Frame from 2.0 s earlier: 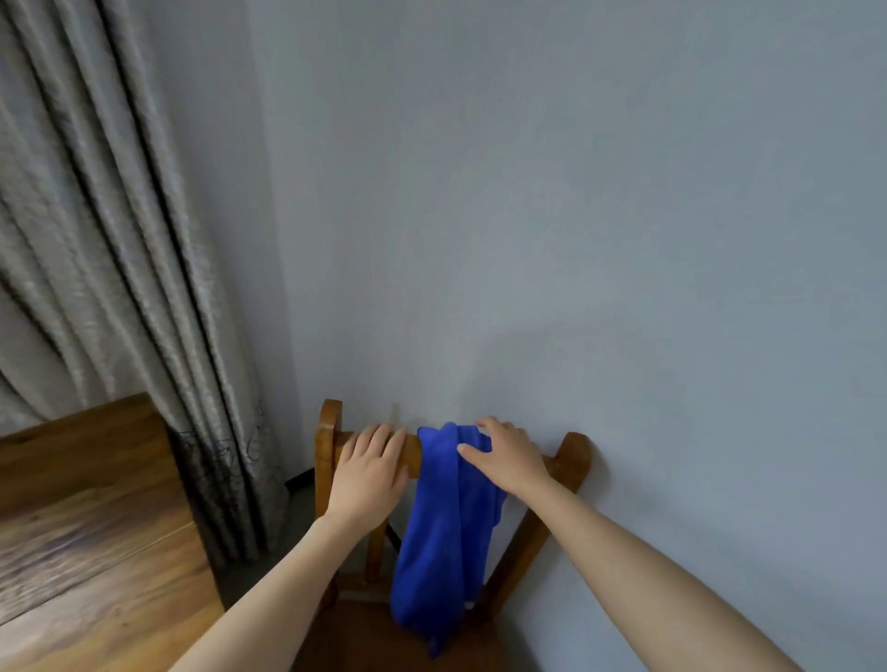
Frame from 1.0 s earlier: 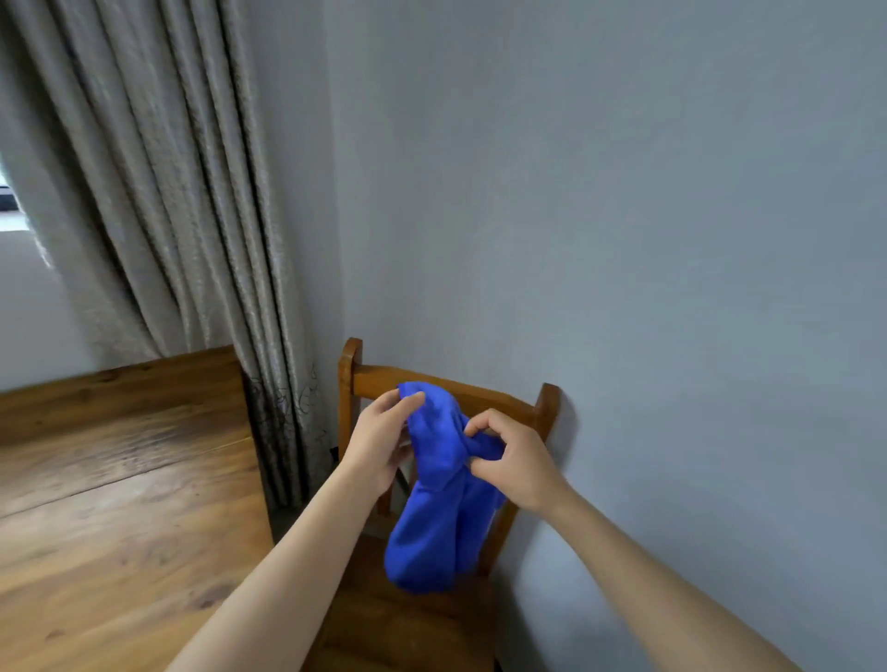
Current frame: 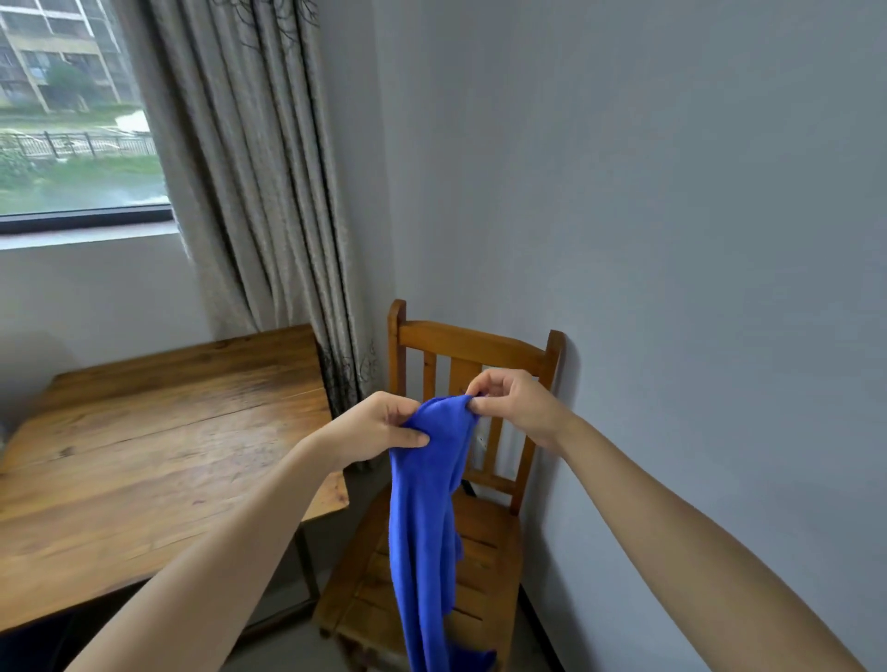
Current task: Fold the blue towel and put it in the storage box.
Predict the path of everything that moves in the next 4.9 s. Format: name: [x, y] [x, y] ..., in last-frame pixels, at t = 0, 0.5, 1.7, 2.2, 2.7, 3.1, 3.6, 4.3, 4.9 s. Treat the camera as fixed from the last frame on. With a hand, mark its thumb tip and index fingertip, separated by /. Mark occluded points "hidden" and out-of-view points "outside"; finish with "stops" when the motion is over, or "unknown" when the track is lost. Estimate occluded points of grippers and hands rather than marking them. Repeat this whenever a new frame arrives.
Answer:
blue towel with white tag: [425, 529] [404, 481] [386, 469] [398, 463] [408, 454] [422, 460] [440, 374] [453, 460] [453, 587]
left hand: [428, 436]/[446, 432] [367, 382]/[374, 377] [377, 309]/[383, 312] [397, 309]/[403, 307] [337, 302]/[340, 309] [317, 330]/[321, 335] [314, 241]/[318, 246] [307, 419]/[320, 425] [354, 567]/[361, 567]
right hand: [464, 403]/[461, 400] [422, 355]/[416, 327] [433, 448]/[429, 447] [422, 397]/[425, 398] [521, 418]/[525, 424] [547, 392]/[545, 397] [565, 247]/[562, 254] [579, 382]/[575, 388] [557, 523]/[558, 538]

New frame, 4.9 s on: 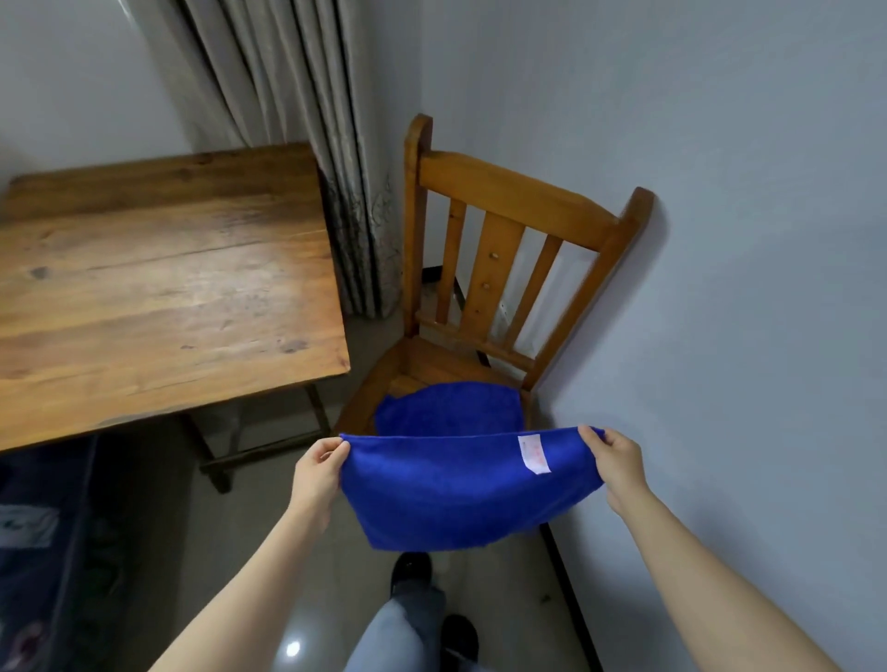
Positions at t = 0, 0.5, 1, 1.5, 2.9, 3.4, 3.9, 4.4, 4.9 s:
blue towel with white tag: [455, 478] [448, 439] [445, 441] [447, 446] [457, 422] [450, 368] [437, 359] [443, 368] [437, 443]
left hand: [348, 444]/[356, 445] [353, 407]/[355, 408] [372, 388]/[373, 389] [391, 395]/[391, 399] [357, 402]/[366, 391] [318, 373]/[337, 357] [314, 327]/[328, 320] [324, 406]/[335, 395] [345, 483]/[354, 475]
right hand: [581, 429]/[579, 445] [542, 408]/[545, 417] [515, 381]/[515, 387] [502, 385]/[498, 390] [561, 374]/[550, 370] [569, 341]/[561, 334] [547, 302]/[542, 300] [563, 361]/[558, 358] [535, 450]/[527, 448]

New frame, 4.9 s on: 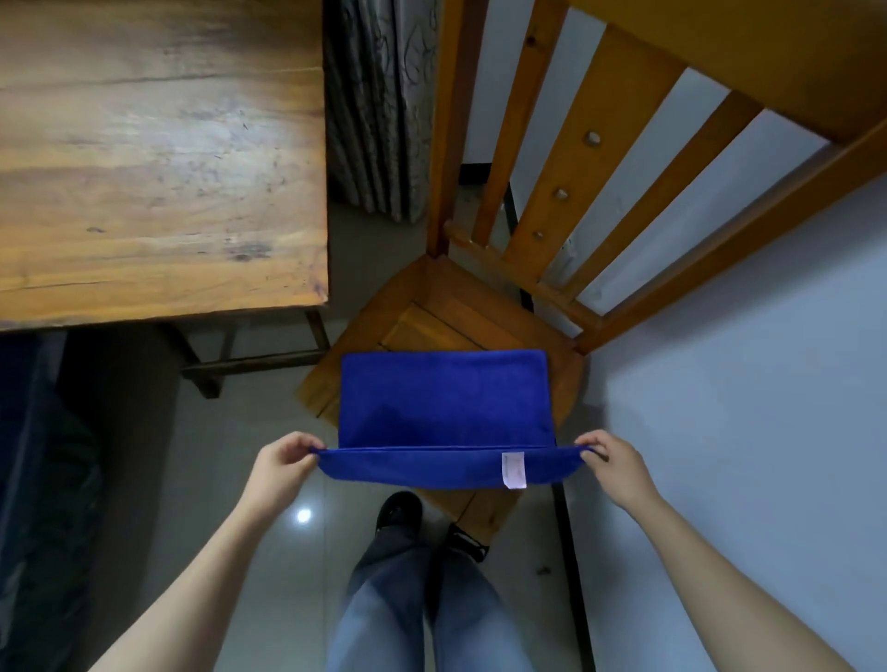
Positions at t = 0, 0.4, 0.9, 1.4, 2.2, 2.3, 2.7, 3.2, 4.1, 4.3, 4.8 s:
blue towel with white tag: [446, 423] [447, 407] [444, 395] [444, 398] [435, 396] [427, 393] [416, 397] [414, 404] [417, 404] [419, 394] [366, 405]
left hand: [312, 459]/[322, 453] [324, 382]/[331, 374] [378, 390]/[366, 360] [384, 440]/[377, 399] [382, 423]/[381, 416] [376, 413]/[384, 413] [357, 404]/[379, 417] [405, 475]/[393, 412] [393, 464]/[408, 431] [388, 455]/[404, 419] [306, 475]/[323, 434]
right hand: [585, 454]/[574, 450] [573, 381]/[566, 373] [513, 384]/[513, 364] [540, 419]/[564, 406] [454, 420]/[461, 414] [421, 425]/[428, 422] [388, 433]/[394, 430] [431, 455]/[439, 417] [454, 444]/[449, 443] [461, 422]/[453, 418] [438, 396]/[424, 405]

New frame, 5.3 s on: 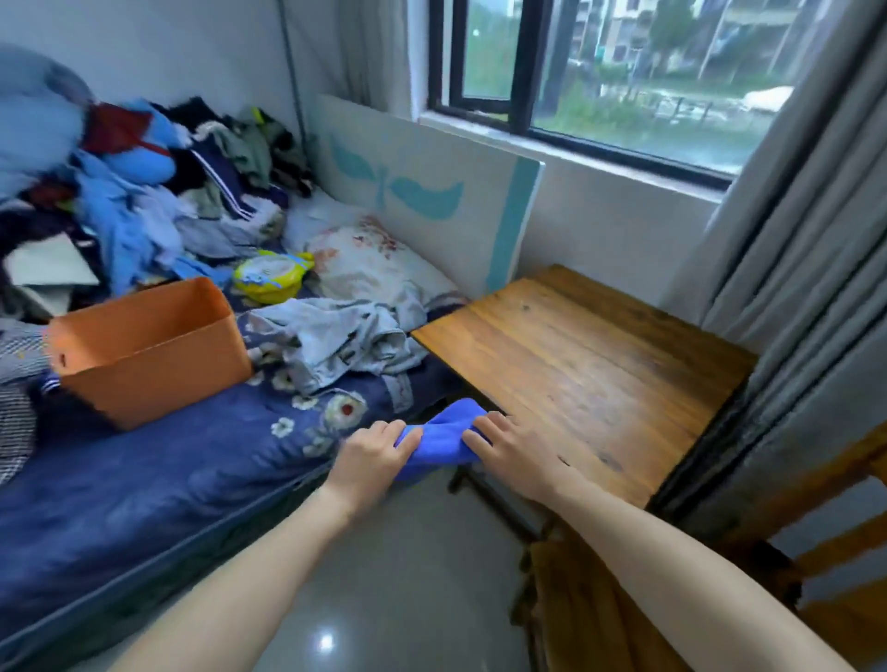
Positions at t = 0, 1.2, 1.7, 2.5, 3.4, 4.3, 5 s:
blue towel with white tag: [441, 438] [83, 323] [63, 290] [92, 331] [128, 389] [103, 350] [103, 350]
left hand: [394, 444]/[409, 426] [42, 382]/[54, 329] [33, 335]/[40, 292] [63, 372]/[83, 350] [124, 406]/[114, 380] [81, 353]/[80, 324] [37, 191]/[25, 167]
right hand: [483, 436]/[476, 434] [136, 319]/[119, 311] [113, 285]/[96, 279] [145, 347]/[128, 337] [147, 391]/[131, 373] [136, 334]/[119, 315] [140, 176]/[131, 144]

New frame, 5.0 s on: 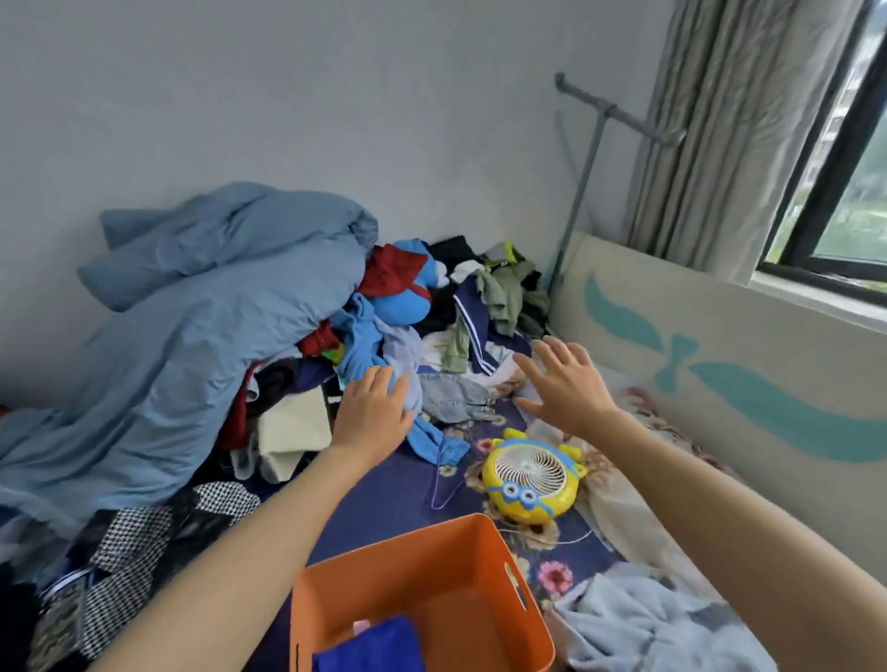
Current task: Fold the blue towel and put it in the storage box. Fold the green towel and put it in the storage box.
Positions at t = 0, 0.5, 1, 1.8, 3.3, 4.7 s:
left hand: [395, 435]/[391, 397] [438, 397]/[432, 368] [316, 542]/[288, 500] unknown
right hand: [535, 430]/[533, 377] [590, 413]/[595, 359] [470, 483]/[454, 435] unknown

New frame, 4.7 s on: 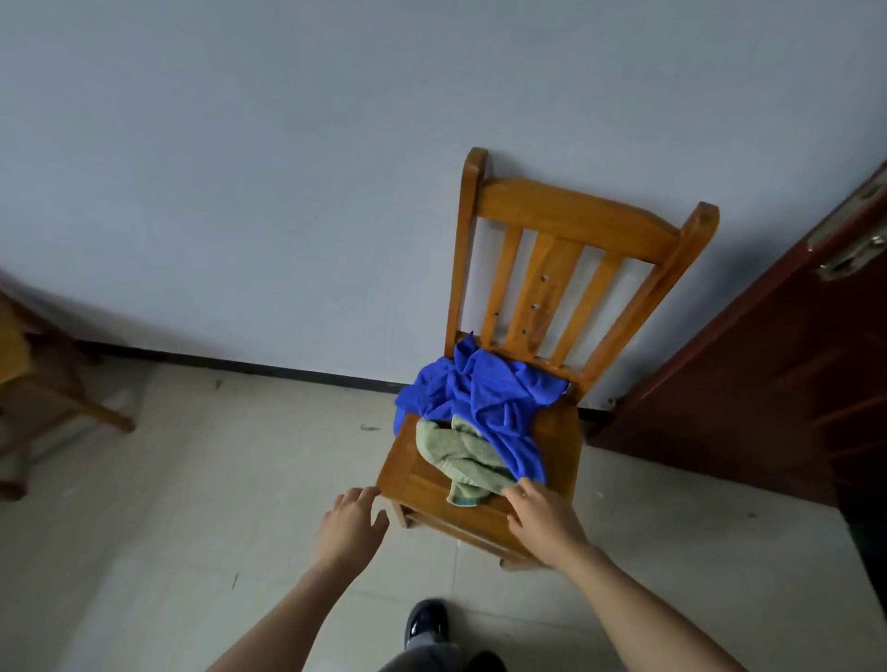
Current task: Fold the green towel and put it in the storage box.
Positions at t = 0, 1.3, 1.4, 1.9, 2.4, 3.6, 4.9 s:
green striped towel: [463, 459] [478, 456] [482, 457] [496, 414] [512, 359] [468, 328] [429, 348]
left hand: [383, 502]/[378, 477] [471, 482]/[469, 481] [473, 451]/[473, 442] [481, 333]/[486, 329] [450, 282]/[459, 238] [320, 11]/[345, 5] [137, 244]/[136, 205]
right hand: [509, 500]/[503, 481] [505, 489]/[505, 472] [506, 451]/[507, 440] [531, 328]/[528, 328] [575, 146]/[564, 142] [623, 152]/[611, 159] [555, 53]/[567, 68]

